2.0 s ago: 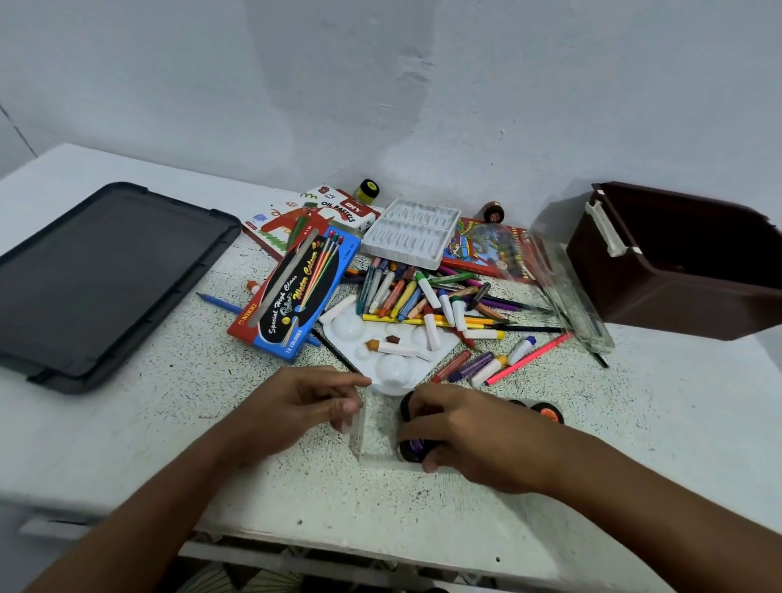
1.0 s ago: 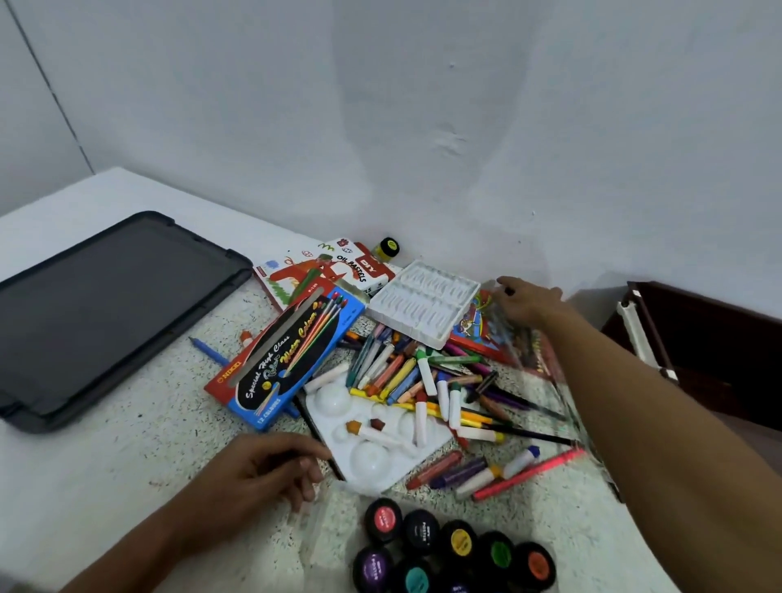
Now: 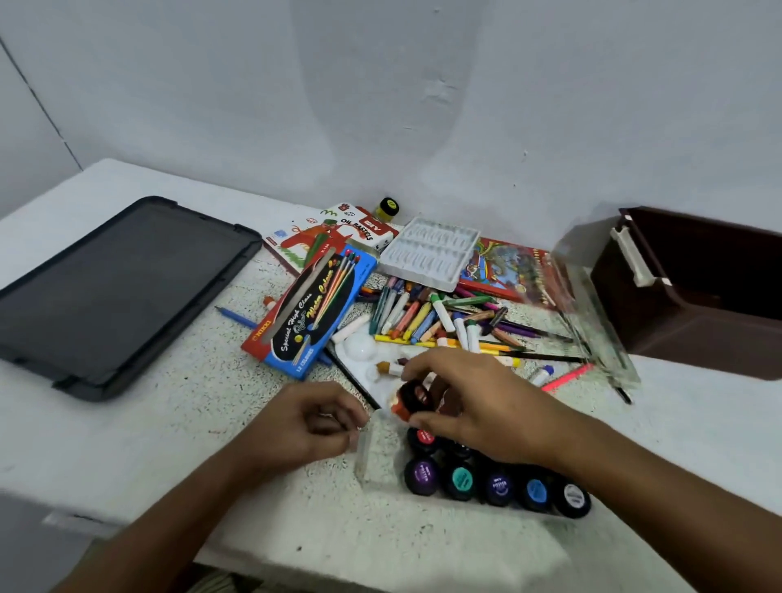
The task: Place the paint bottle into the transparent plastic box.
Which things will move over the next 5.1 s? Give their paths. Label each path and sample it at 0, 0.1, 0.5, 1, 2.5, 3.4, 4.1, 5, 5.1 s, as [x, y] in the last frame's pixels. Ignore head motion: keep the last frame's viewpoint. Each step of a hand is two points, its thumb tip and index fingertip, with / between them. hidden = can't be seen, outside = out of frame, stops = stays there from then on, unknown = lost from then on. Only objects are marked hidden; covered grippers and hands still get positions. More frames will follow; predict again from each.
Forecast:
brown paint bottle: [412, 399] [408, 417] [387, 436] [393, 430] stops
yellow paint bottle: [386, 210] [386, 210] [386, 210] [386, 210] [401, 347] [383, 472] stops
transparent paint box lid: [596, 324] [596, 324] [596, 324] [596, 324] [596, 324] [596, 324] [587, 321] [491, 441] [485, 459]
left hand: [355, 441]/[365, 423] [352, 443]/[366, 426] [352, 441]/[357, 426] [358, 437]/[358, 424] [358, 429]/[356, 420] [356, 432]/[357, 416] [398, 474]/[397, 409] [360, 410]/[373, 403] [364, 408]/[375, 406]
right hand: [409, 416]/[398, 374] [403, 432]/[391, 395] [381, 439]/[373, 413] [377, 359]/[376, 335] [400, 367]/[397, 333] [379, 487]/[365, 441] [564, 344]/[591, 332] [549, 508]/[550, 422] [543, 520]/[540, 436]

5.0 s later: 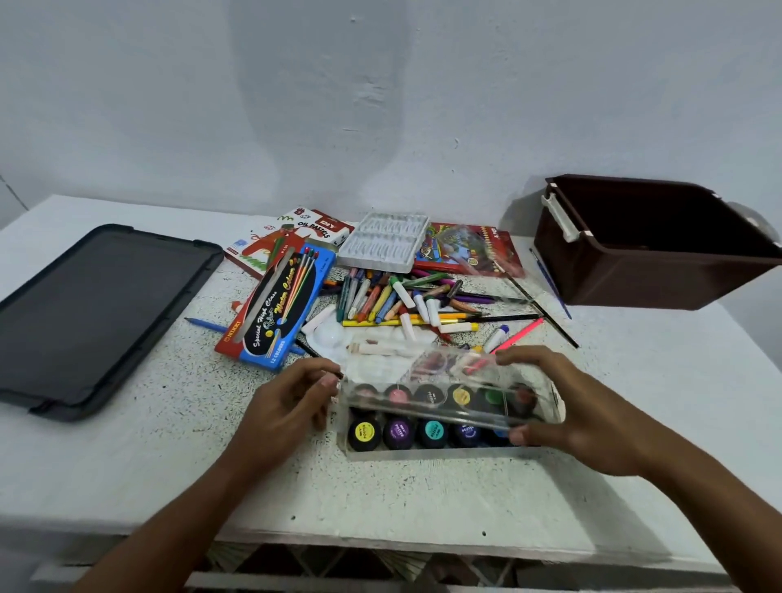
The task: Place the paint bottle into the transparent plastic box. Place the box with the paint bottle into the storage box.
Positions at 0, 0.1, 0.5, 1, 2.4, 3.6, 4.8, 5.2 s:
transparent plastic paint box: [445, 423] [445, 423] [445, 423] [445, 423] [460, 421] [444, 425] [646, 261] [650, 267]
transparent paint box lid: [450, 385] [446, 401] [449, 413] [450, 414] [462, 412] [447, 415] [650, 255] [652, 262]
left hand: [332, 382]/[345, 375] [335, 379]/[345, 377] [355, 415]/[347, 392] [359, 418]/[349, 384] [429, 459]/[421, 381] [402, 472]/[417, 364] [606, 259]/[603, 251] [604, 263]/[598, 258]
right hand: [509, 436]/[499, 361] [506, 449]/[491, 375] [510, 462]/[483, 393] [525, 395]/[536, 406] [554, 414]/[546, 405] [489, 466]/[463, 371] [686, 271]/[647, 251] [686, 269]/[651, 263]

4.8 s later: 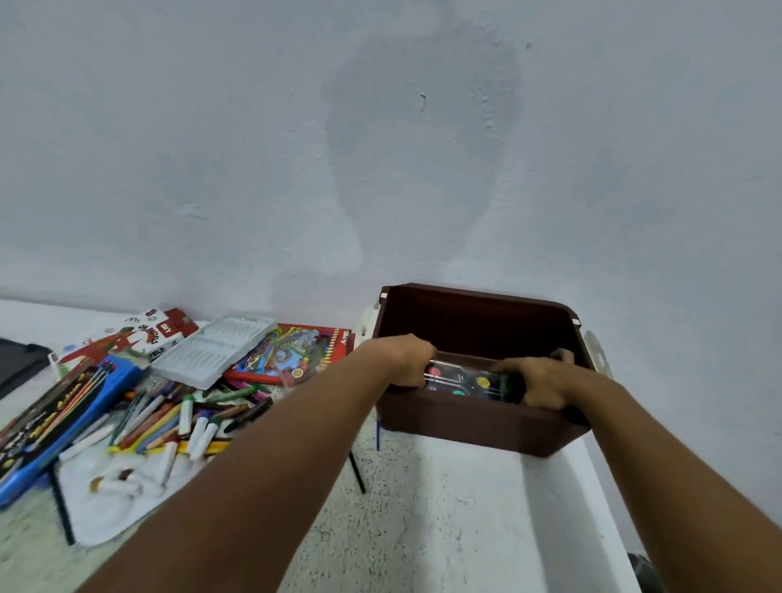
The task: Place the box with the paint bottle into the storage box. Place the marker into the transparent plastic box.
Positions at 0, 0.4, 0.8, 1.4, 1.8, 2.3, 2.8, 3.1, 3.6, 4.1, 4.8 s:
transparent plastic paint box: [467, 384] [468, 392] [446, 387] hidden hidden hidden hidden hidden hidden hidden hidden
transparent paint box lid: [467, 378] [468, 387] [446, 384] hidden hidden hidden hidden hidden hidden hidden hidden
white ridged plastic tray: [215, 350] [215, 350] [215, 350] [202, 334] [126, 322] [103, 335] stops
transparent plastic marker tray: [299, 364] [299, 364] [299, 364] [304, 367] [279, 362] [225, 393] [140, 475] [91, 541] outside outside outside
left hand: [421, 380]/[431, 367] [423, 383]/[429, 374] [281, 336]/[281, 324] [183, 359]/[176, 361] [99, 351]/[92, 350] [74, 368]/[80, 352] [50, 523]/[108, 413] outside/[29, 498] outside/[39, 530] outside/[38, 542] outside/[38, 547]
right hand: [521, 396]/[488, 367] [515, 394]/[488, 382] [411, 322]/[414, 310] [286, 414]/[304, 375] [272, 413]/[288, 376] [218, 444]/[238, 398] [147, 524]/[176, 454] [119, 537]/[149, 486] [124, 483]/[129, 461] [89, 484]/[112, 460] [129, 464]/[127, 441]

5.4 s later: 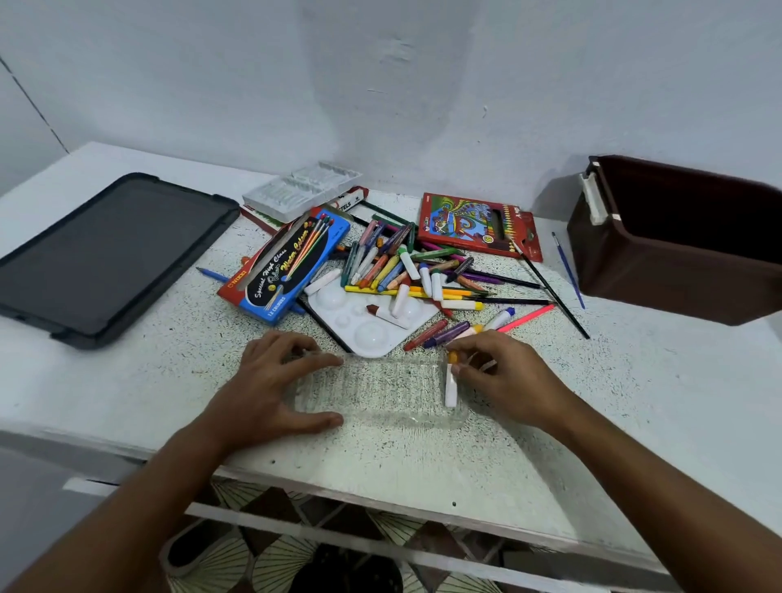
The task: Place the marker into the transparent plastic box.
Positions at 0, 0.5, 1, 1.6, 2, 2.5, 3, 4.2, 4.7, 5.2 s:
white marker with ochre tip: [451, 380] [448, 396] stops
white marker with orange tip: [466, 334] [466, 334] [463, 339] [458, 322] [441, 379] [437, 399] [443, 390] stops
white marker with indigo tip: [500, 319] [500, 319] [500, 319] [500, 319] [500, 319] [500, 319] [496, 323] [446, 347] [434, 377] [431, 395]
right hand: [452, 364]/[445, 348] [447, 383]/[443, 365] [467, 330]/[480, 325] [471, 317]/[485, 315] [433, 356]/[443, 358] [428, 379]/[429, 370] [500, 307]/[488, 294] [450, 334]/[448, 332] [437, 353]/[424, 350] [436, 369]/[425, 377]

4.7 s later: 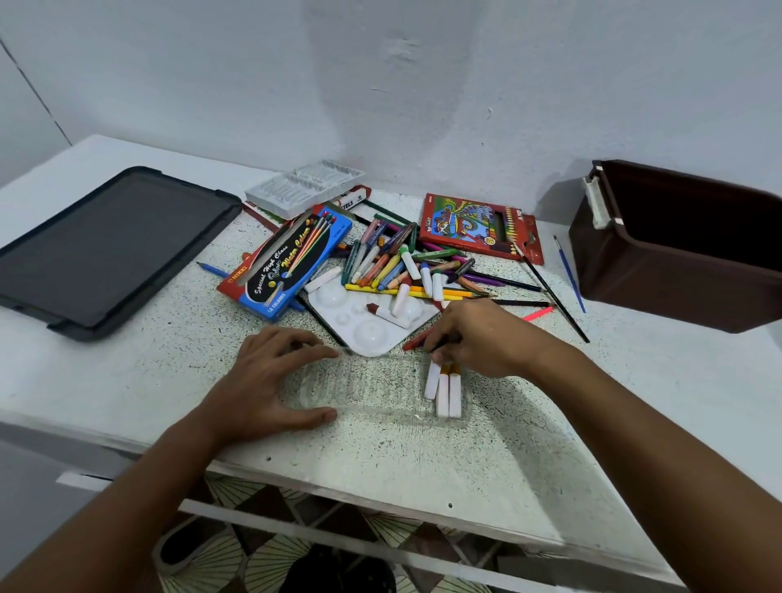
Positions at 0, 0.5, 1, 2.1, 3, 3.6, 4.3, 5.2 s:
white marker with indigo tip: [433, 377] [430, 395] [429, 388] stops
white marker with yellow tip: [462, 306] [462, 306] hidden [468, 306] [417, 386] stops
white marker with dark green tip: [437, 286] [437, 286] [437, 286] [437, 286] [437, 286] [437, 286] [434, 283] [414, 383]
right hand: [436, 353]/[423, 350] [435, 369]/[423, 377] [433, 334]/[428, 331] [485, 312]/[481, 296] [423, 365]/[411, 351] [431, 305]/[433, 301] [429, 273]/[436, 265] [413, 373]/[408, 344]

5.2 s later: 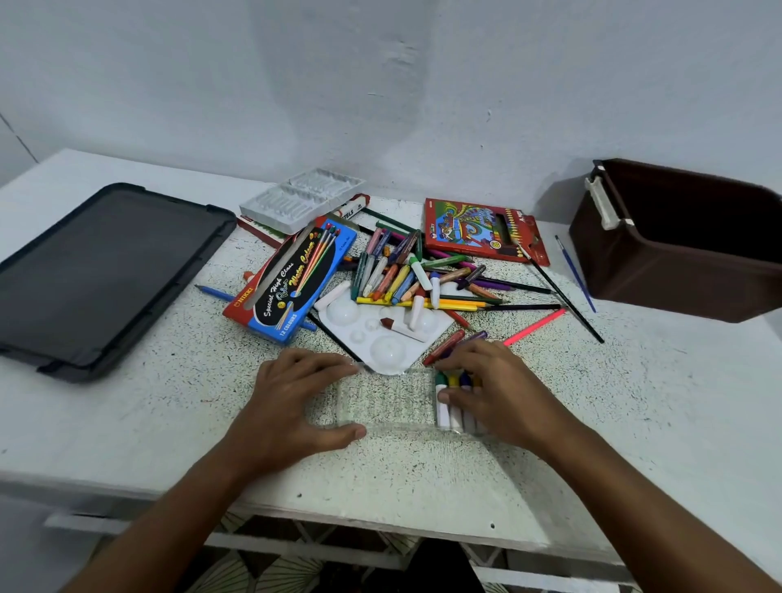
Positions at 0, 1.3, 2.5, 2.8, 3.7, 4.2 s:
white marker with blue tip: [435, 290] [440, 300] [428, 406] stops
white marker with red tip: [415, 309] [415, 309] [415, 309] [413, 317] [417, 354] [416, 392]
right hand: [438, 389]/[430, 359] [429, 300]/[435, 284] [410, 388]/[420, 368] [400, 302]/[417, 296] [404, 346]/[408, 325] [403, 383]/[410, 354]

